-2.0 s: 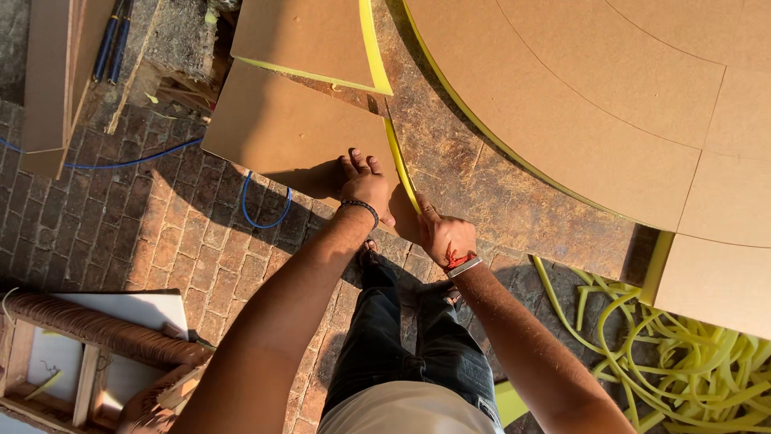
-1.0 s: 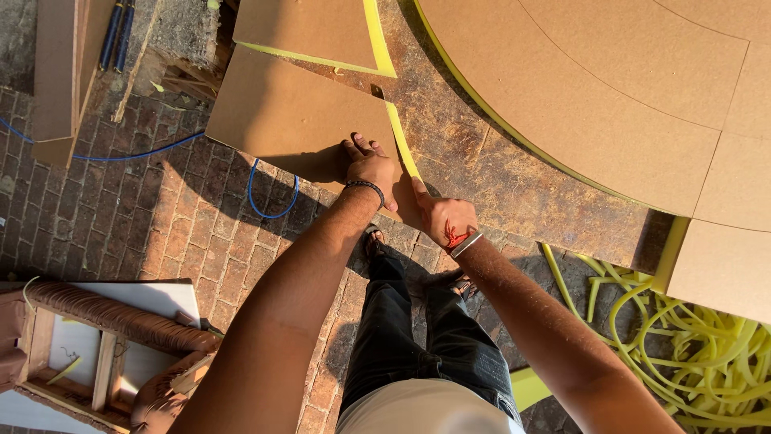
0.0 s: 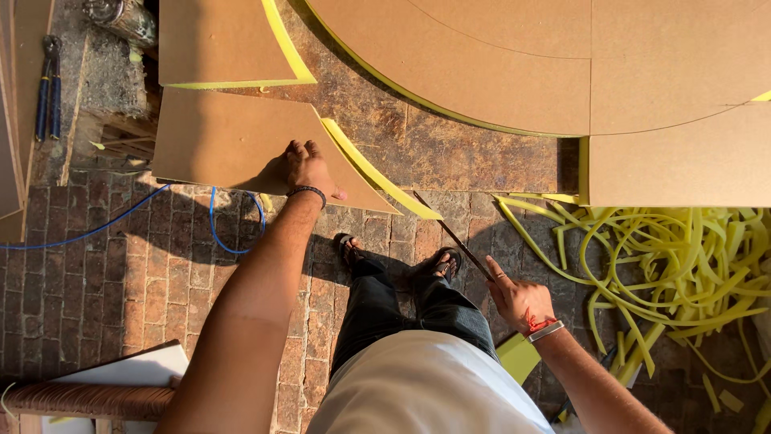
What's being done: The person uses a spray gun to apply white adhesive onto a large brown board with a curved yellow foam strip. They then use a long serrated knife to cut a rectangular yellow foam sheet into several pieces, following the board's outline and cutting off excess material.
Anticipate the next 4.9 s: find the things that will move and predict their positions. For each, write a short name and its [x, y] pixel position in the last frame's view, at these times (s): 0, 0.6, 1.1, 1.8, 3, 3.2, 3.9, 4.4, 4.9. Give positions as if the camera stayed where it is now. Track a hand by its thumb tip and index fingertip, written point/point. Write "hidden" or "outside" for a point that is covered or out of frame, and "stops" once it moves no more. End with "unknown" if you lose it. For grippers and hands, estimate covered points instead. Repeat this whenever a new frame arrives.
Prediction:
long serrated knife blade: [452, 233] [506, 273] [465, 375] [560, 301] [458, 296] [451, 330] [444, 319] [449, 334] [450, 327]
long pointed foam-backed board piece: [247, 142] [245, 160] [245, 160] [253, 164] [339, 173] [353, 191] [362, 178] stops
curved yellow foam strip: [373, 175] [424, 181] [620, 342] hidden hidden hidden hidden hidden hidden
left hand: [345, 196]/[309, 138] [388, 184]/[400, 173] [588, 357]/[623, 318] [329, 232]/[329, 201] [325, 144]/[345, 127] [354, 157]/[365, 140] [344, 225]/[350, 219] [354, 199]/[349, 194] [330, 248]/[354, 214]
right hand: [488, 286]/[487, 256] [471, 339]/[491, 328] [432, 417]/[445, 410] [529, 365]/[542, 349] [390, 320]/[402, 325] [382, 346]/[394, 351] [385, 352]/[396, 352] [389, 363]/[400, 364] [390, 357]/[399, 357]

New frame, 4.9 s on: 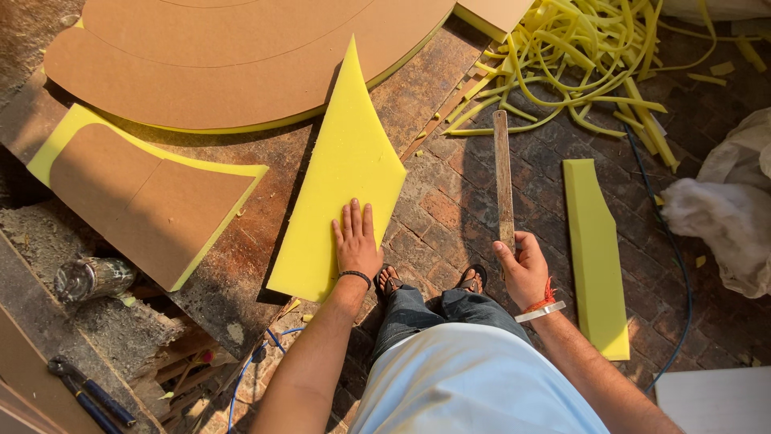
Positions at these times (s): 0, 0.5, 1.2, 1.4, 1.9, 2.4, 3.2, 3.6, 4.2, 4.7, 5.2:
long serrated knife blade: [504, 178] [488, 174] [433, 151] [416, 123] [409, 128] [400, 185] [386, 223] [385, 236] [455, 225] [447, 162] [419, 197]
long pointed foam-backed board piece: [341, 181] [326, 213] [348, 203] [342, 205] [345, 202] [343, 199] [353, 202] [349, 207] [351, 215] [393, 180] [391, 183]
tapered yellow foam strip: hidden hidden hidden hidden hidden hidden hidden hidden [514, 170] [515, 199] [515, 199]
left hand: [377, 247]/[365, 204] [348, 247]/[338, 214] [397, 145]/[392, 119] [391, 143]/[386, 119] [388, 144]/[383, 120] [387, 141]/[377, 113] [385, 118]/[352, 89] [380, 118]/[351, 89] [362, 246]/[362, 196] [418, 180]/[400, 136] [411, 164]/[401, 134]
right hand: [497, 244]/[502, 240] [483, 245]/[480, 238] [442, 201]/[435, 202] [423, 186]/[417, 188] [410, 184]/[406, 189] [404, 215]/[401, 219] [399, 265]/[395, 270] [395, 289]/[390, 294] [428, 285]/[422, 285] [424, 227]/[418, 228] [396, 254]/[389, 256]

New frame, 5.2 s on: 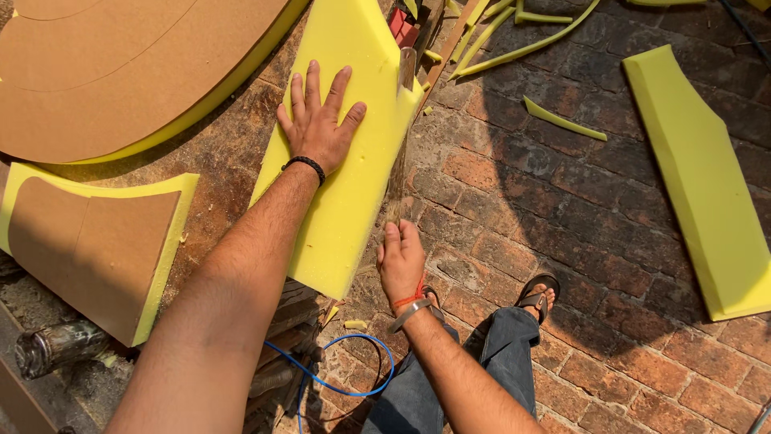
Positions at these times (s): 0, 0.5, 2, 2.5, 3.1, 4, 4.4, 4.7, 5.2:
long serrated knife blade: [401, 151] [368, 262] [441, 169] [385, 104] [363, 210] [418, 218] [480, 78] [486, 14] [455, 3]
long pointed foam-backed board piece: [337, 139] [342, 158] [228, 118] [236, 133] [235, 135] [284, 154] [351, 175] [352, 139] [361, 131]
short yellow foam strip: hidden hidden hidden hidden hidden [458, 232] [550, 179] stops
left hand: [367, 106]/[347, 68] [367, 94]/[353, 57] [218, 136]/[197, 147] [347, 137]/[334, 94] [334, 126]/[331, 91] [391, 129]/[382, 89] [388, 144]/[386, 90] [367, 68]/[346, 29] [358, 54]/[332, 22]
right hand: [388, 237]/[381, 241] [363, 315]/[357, 317] [434, 253]/[427, 257] [390, 196]/[386, 204] [358, 254]/[355, 258] [385, 303]/[379, 307] [453, 163]/[446, 171] [453, 128]/[448, 134] [447, 111]/[441, 117]

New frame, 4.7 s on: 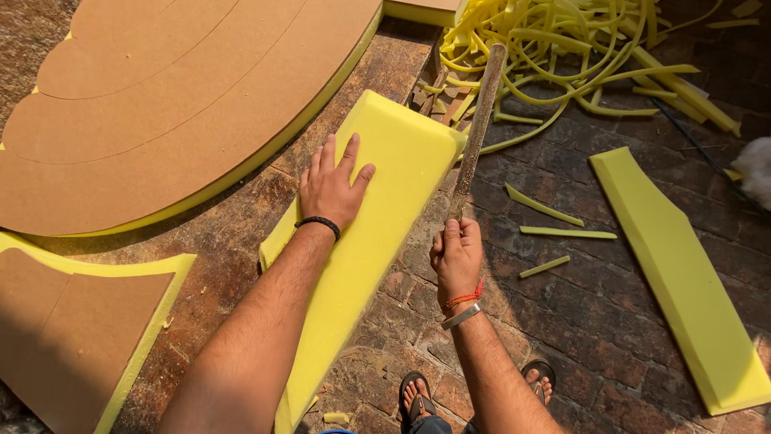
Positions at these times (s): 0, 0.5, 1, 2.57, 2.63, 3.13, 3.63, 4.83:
long serrated knife blade: [478, 133] [450, 121] [452, 121] [384, 257] [371, 338] [348, 399] [412, 335] outside
long pointed foam-backed board piece: [355, 229] [362, 224] [360, 227] hidden hidden hidden [366, 228] [735, 301]
long thin yellow foam strip: hidden hidden hidden hidden hidden hidden [436, 252] [468, 268]
right hand: [451, 224]/[446, 229] [444, 208]/[439, 212] [443, 211]/[436, 220] [367, 385]/[362, 391] [358, 415]/[352, 422] outside outside outside

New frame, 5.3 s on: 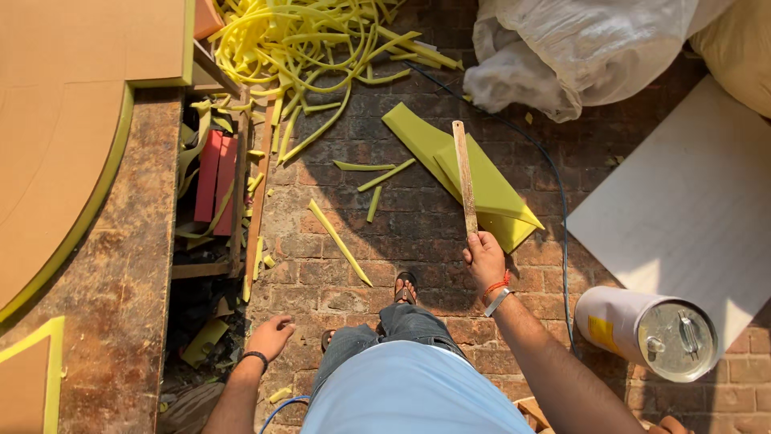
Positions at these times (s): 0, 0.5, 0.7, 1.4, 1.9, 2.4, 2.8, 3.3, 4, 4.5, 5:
long serrated knife blade: [465, 181] [213, 173] [153, 215] [50, 221] [7, 330] outside [36, 431] [112, 317] [137, 235] [78, 288] [49, 318]
four-sided foam-backed board piece: [24, 386] [24, 386] [24, 386] [7, 372] [85, 411] [86, 418] [87, 421] [93, 420] [112, 369] [90, 349] [86, 360]
left hand: [293, 327]/[289, 320] [150, 382]/[145, 382] [69, 410]/[69, 424] [28, 414]/outside [89, 427]/outside [89, 404]/outside [91, 404]/outside [101, 400]/outside [133, 383]/outside [147, 315]/[86, 356] [156, 305]/[70, 311]
right hand: [473, 234]/[470, 242] [271, 199]/[274, 206] [213, 233]/[218, 239] [117, 234]/[126, 240] [65, 290]/[70, 287] [38, 372]/[17, 399] [57, 358]/[44, 388] [118, 239]/[112, 267] [193, 226]/[176, 219] [134, 261]/[113, 262] [112, 287]/[87, 296]

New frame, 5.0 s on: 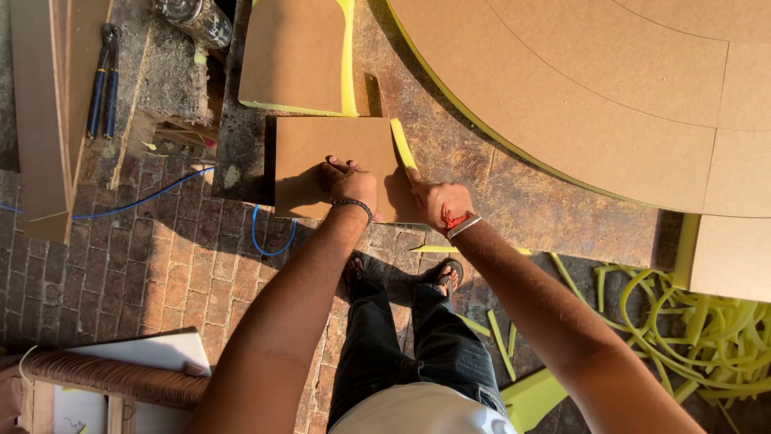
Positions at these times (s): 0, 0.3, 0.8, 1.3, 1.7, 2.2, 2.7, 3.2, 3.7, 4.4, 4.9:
long serrated knife blade: [388, 127] [448, 249] [414, 174] [421, 206] [462, 207] [535, 303] [504, 330] [514, 334] [487, 337] [483, 372] [476, 332]
four-sided foam-backed board piece: [337, 166] [344, 165] [343, 164] [345, 169] [341, 167] [352, 182] [366, 193] [405, 200] [403, 198] [395, 201] [430, 232]
thick yellow foam offcut: [404, 145] [404, 145] [404, 145] [404, 145] [404, 145] [504, 337] hidden hidden hidden hidden hidden
left hand: [386, 220]/[392, 142] [368, 233]/[402, 184] [387, 218]/[346, 148] [377, 229]/[406, 173] [383, 218]/[343, 150] [359, 221]/[354, 177] [324, 183]/[319, 166] [352, 225]/[373, 235] [402, 234]/[402, 228] [412, 195]/[404, 148] [461, 247]/[493, 218]
right hand: [412, 190]/[406, 160] [481, 304]/[472, 276] [433, 235]/[433, 209] [452, 266]/[444, 244] [482, 283]/[487, 253] [530, 386]/[549, 363] [450, 371]/[475, 367] [453, 379]/[479, 376] [434, 379]/[455, 373] [412, 402]/[416, 403] [437, 377]/[423, 374]

